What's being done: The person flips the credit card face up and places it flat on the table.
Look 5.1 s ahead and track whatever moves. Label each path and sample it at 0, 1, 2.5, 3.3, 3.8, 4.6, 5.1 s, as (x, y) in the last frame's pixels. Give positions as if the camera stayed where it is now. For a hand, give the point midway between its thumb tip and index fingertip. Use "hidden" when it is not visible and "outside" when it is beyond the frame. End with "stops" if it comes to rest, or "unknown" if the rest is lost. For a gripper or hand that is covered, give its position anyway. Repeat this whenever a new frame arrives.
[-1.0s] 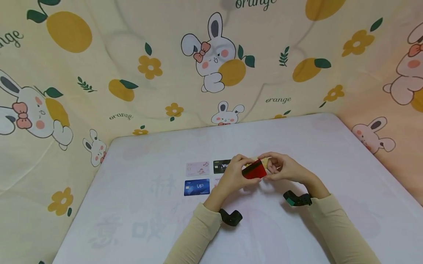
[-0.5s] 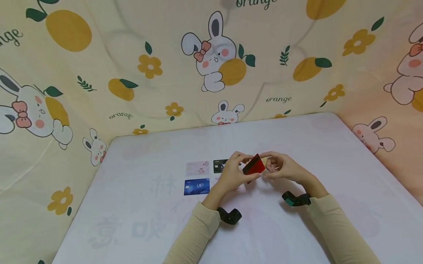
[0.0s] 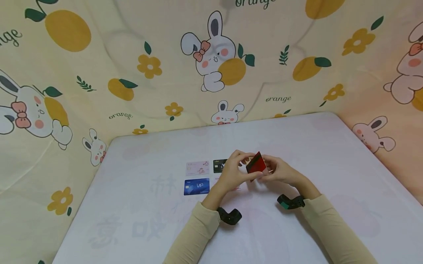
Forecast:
red VIP credit card: (256, 164) (258, 163) (257, 164) (260, 167) (261, 169) stops
left hand: (263, 165) (263, 163) (262, 161) (261, 163) (259, 166) (257, 169) (256, 172)
right hand: (259, 171) (258, 175) (259, 178) (266, 175) (270, 174) (276, 172) (277, 172)

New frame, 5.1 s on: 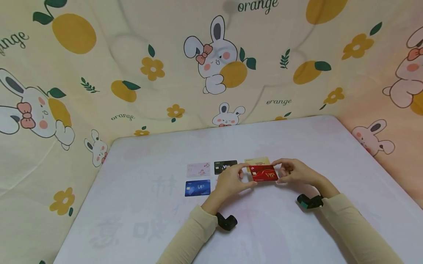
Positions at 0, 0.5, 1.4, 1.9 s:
left hand: (257, 174) (257, 176) (258, 183) (257, 183)

